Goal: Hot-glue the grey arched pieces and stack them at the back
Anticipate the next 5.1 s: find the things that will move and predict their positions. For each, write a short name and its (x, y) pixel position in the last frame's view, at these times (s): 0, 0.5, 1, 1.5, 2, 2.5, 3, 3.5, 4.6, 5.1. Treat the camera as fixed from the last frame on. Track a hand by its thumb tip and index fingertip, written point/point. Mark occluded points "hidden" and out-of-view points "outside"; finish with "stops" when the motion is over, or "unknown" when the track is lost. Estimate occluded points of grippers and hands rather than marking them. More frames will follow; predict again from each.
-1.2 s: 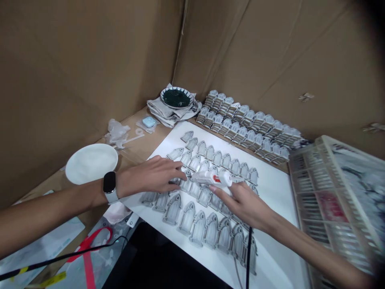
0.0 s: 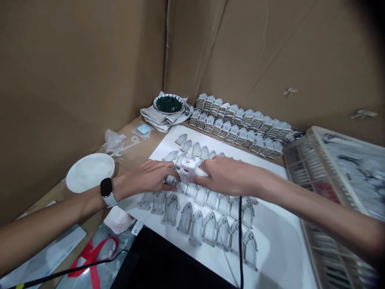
white hot glue gun: (188, 168) (215, 180) (209, 185) (209, 185) (195, 179) (229, 181) (228, 183) (223, 183) (223, 179) (228, 192)
left hand: (173, 189)/(178, 181) (177, 190)/(181, 181) (176, 190)/(180, 180) (177, 189)/(181, 180) (176, 189)/(180, 178) (176, 189)/(181, 181) (188, 191)/(191, 186) (187, 196)/(191, 186) stops
right hand: (192, 177)/(213, 186) (207, 191)/(237, 203) (200, 194)/(231, 204) (200, 194)/(230, 205) (193, 192)/(217, 199) (218, 193)/(257, 203) (220, 192)/(239, 208) (216, 191)/(231, 205) (214, 189)/(245, 197) (220, 203)/(249, 217)

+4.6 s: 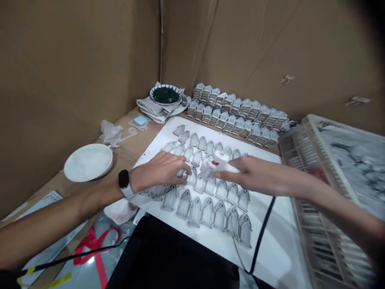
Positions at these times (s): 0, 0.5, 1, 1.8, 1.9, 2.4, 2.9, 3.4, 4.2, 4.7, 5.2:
white hot glue gun: (218, 164) (224, 176) (220, 176) (202, 176) (197, 174) (241, 176) (233, 184) (230, 185) (217, 166) (253, 184) (239, 189)
left hand: (184, 183)/(188, 175) (185, 183)/(188, 175) (184, 183)/(188, 175) (183, 181)/(185, 171) (182, 180)/(184, 170) (185, 182)/(188, 174) (197, 188)/(200, 181) (195, 187)/(198, 180) (194, 187)/(199, 178) (198, 190)/(201, 180) (200, 191)/(203, 180)
right hand: (210, 174)/(240, 180) (215, 186)/(243, 198) (212, 185)/(239, 198) (205, 184)/(223, 191) (204, 184)/(220, 189) (235, 185)/(266, 204) (229, 190)/(245, 203) (227, 191)/(239, 203) (218, 177)/(247, 186) (245, 196)/(283, 214) (231, 197)/(267, 215)

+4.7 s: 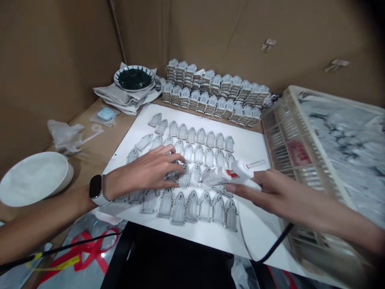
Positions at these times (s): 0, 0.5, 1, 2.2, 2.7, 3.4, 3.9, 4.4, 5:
white hot glue gun: (233, 173) (220, 181) (216, 182) (225, 176) (252, 177) (236, 176) (227, 174) (223, 178) (218, 163)
left hand: (179, 186)/(183, 175) (181, 187)/(184, 174) (180, 187)/(183, 175) (179, 188)/(183, 176) (181, 186)/(182, 176) (190, 190)/(192, 175) (193, 188)/(193, 177) stops
right hand: (226, 188)/(264, 200) (211, 192)/(248, 204) (207, 191)/(227, 204) (219, 187)/(254, 198) (243, 186)/(273, 204) (229, 183)/(260, 203) (221, 180)/(249, 198) (220, 183)/(223, 180) (219, 176)/(243, 183)

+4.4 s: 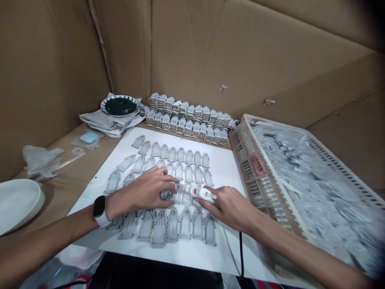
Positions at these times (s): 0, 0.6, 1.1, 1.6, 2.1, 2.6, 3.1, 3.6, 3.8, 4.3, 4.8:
white hot glue gun: (200, 193) (193, 179) (213, 196) (205, 197) (203, 197) (186, 193) (190, 189) (191, 188) (190, 189) (216, 193) (229, 188)
right hand: (197, 198)/(201, 195) (193, 190)/(214, 196) (205, 205)/(231, 219) (198, 204)/(228, 217) (198, 204)/(228, 218) (188, 203)/(205, 207) (190, 196)/(208, 203) (190, 198)/(210, 205) (191, 199)/(211, 206) (210, 202)/(240, 213) (223, 198)/(248, 211)

